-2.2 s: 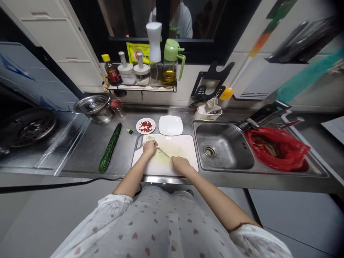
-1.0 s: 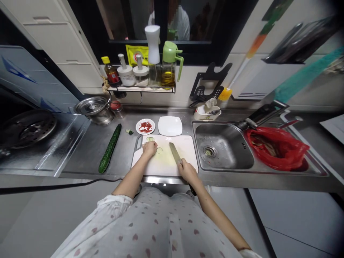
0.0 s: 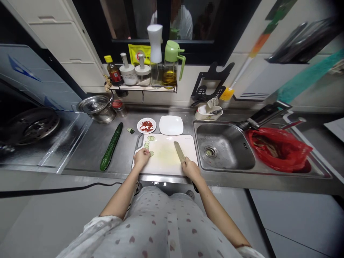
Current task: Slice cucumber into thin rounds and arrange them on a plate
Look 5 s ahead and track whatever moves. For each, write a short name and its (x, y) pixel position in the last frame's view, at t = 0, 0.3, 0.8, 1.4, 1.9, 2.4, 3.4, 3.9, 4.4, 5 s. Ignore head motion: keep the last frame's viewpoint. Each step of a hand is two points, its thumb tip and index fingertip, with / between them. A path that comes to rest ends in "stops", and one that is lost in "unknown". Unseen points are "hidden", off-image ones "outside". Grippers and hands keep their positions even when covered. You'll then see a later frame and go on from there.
kitchen knife: (180, 153) (180, 153) (179, 153) (180, 153) (180, 153) (178, 154) (170, 159) (168, 157) stops
thin cucumber slice: hidden hidden hidden (152, 139) (160, 145) (162, 149) stops
left hand: (151, 153)/(149, 153) (144, 152)/(143, 151) (148, 145)/(148, 142) (151, 139)/(152, 137) (158, 145)/(157, 143) (158, 147)/(159, 146) stops
right hand: (184, 162)/(184, 162) (185, 162)/(184, 162) (184, 162)/(184, 162) (184, 162)/(184, 162) (184, 163)/(184, 162) (183, 163)/(183, 163) (178, 169)/(176, 167) (176, 166)/(174, 164) (177, 164)/(173, 162) (178, 158)/(175, 158)

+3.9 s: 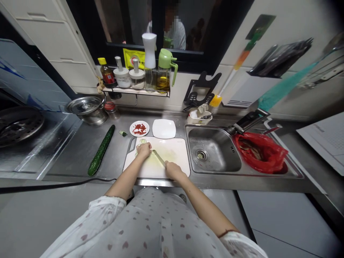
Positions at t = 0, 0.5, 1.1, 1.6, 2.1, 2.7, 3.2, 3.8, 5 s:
kitchen knife: (161, 160) (160, 158) (161, 157) (172, 157) stops
thin cucumber slice: (153, 152) (154, 152) (154, 152) (154, 152) (155, 151) (142, 157) (139, 157) hidden hidden
left hand: (151, 150)/(150, 149) (151, 151)/(150, 149) (151, 151)/(150, 148) (150, 150)/(150, 149) (154, 151)/(153, 151) (141, 156)/(140, 155) (135, 157)/(135, 157) (142, 144)/(141, 139) (142, 142)/(143, 142)
right hand: (168, 169)/(166, 167) (169, 167)/(165, 165) (170, 161)/(167, 161) (176, 166)/(176, 165) stops

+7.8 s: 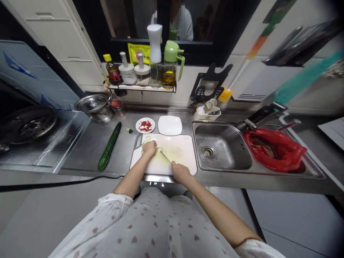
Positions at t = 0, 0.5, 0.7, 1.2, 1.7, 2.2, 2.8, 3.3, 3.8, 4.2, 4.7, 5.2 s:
kitchen knife: (167, 158) (165, 156) (166, 155) (168, 156) (171, 160) (171, 161) (173, 163) (175, 163) (174, 162) (174, 162) (178, 162) (178, 163)
thin cucumber slice: (160, 150) (160, 149) (160, 150) (160, 150) (160, 150) (161, 150) (160, 151) (151, 153) (144, 155) stops
left hand: (156, 147)/(156, 146) (157, 147)/(156, 146) (157, 148)/(156, 146) (156, 147)/(156, 146) (157, 148)/(158, 148) (159, 149)/(159, 148) (156, 150)/(158, 148) (149, 153)/(149, 149) (140, 156)/(141, 152) (139, 154)/(139, 151) (146, 139)/(150, 135) (147, 138)/(149, 136)
right hand: (177, 170)/(173, 167) (173, 167)/(170, 164) (174, 165)/(171, 163) (178, 164)/(174, 162) (181, 169)/(178, 167) (179, 169)/(177, 169) (179, 170)/(178, 170) (182, 171)/(181, 172) (181, 170)/(180, 171) (181, 170)/(180, 171) (184, 171)/(184, 172) (185, 172)/(184, 173)

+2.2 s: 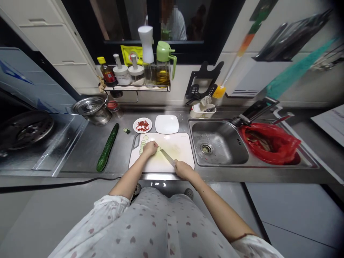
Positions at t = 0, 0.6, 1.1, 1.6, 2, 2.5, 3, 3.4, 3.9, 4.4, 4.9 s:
kitchen knife: (169, 158) (170, 160) (173, 160) (172, 160) (172, 159) (175, 159) (176, 160) (176, 160) (169, 157) (165, 157) (164, 155)
thin cucumber slice: (159, 148) (157, 150) (149, 152) (143, 154) stops
thin cucumber slice: (146, 138) (146, 138) (146, 138) (146, 138) (146, 138) (146, 137) (146, 136) (151, 139) (158, 148) stops
left hand: (156, 148)/(157, 147) (154, 149)/(156, 146) (147, 152)/(147, 148) (138, 155)/(139, 151) (137, 153)/(137, 151) (144, 139)/(147, 135) (144, 138)/(147, 135) (150, 138)/(149, 137) (156, 148)/(155, 146) stops
right hand: (177, 166)/(175, 166) (177, 167)/(176, 167) (179, 167)/(179, 168) (178, 166)/(178, 168) (178, 166)/(178, 168) (182, 167)/(181, 169) (182, 168)/(182, 170) (183, 169)/(183, 171) (177, 167)/(177, 166) (172, 164)/(172, 164) (171, 164)/(169, 162)

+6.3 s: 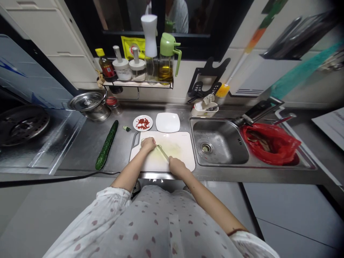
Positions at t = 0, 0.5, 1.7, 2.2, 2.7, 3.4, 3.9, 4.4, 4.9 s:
kitchen knife: (164, 154) (165, 152) (175, 156) (175, 156) (179, 153) (187, 149) (187, 147) stops
thin cucumber slice: (159, 147) (159, 147) (160, 146) (158, 152) (143, 156) stops
left hand: (156, 146)/(154, 144) (156, 146)/(154, 144) (157, 146)/(158, 145) (156, 153)/(156, 152) (141, 157)/(140, 157) (138, 157)/(137, 154) (140, 155)/(137, 153) stops
right hand: (172, 164)/(170, 162) (175, 159)/(172, 158) (179, 165)/(179, 166) (180, 165)/(180, 165) (183, 159)/(182, 161) (190, 151)/(189, 153) (189, 150)/(192, 149) (188, 149)/(192, 149) (180, 131)/(184, 128)

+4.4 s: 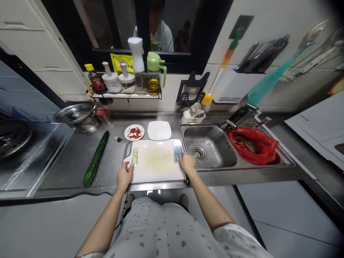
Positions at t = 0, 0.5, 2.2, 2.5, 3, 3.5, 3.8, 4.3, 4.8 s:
white square plate: (160, 130) (160, 130) (159, 144) (157, 154) (157, 158) stops
right hand: (180, 156)/(184, 155) (171, 138)/(175, 135) (170, 149)/(173, 151) (168, 158)/(172, 161) (167, 164)/(171, 166) (168, 165)/(170, 169) (169, 164)/(172, 168) (172, 162)/(175, 167) (172, 160)/(173, 164)

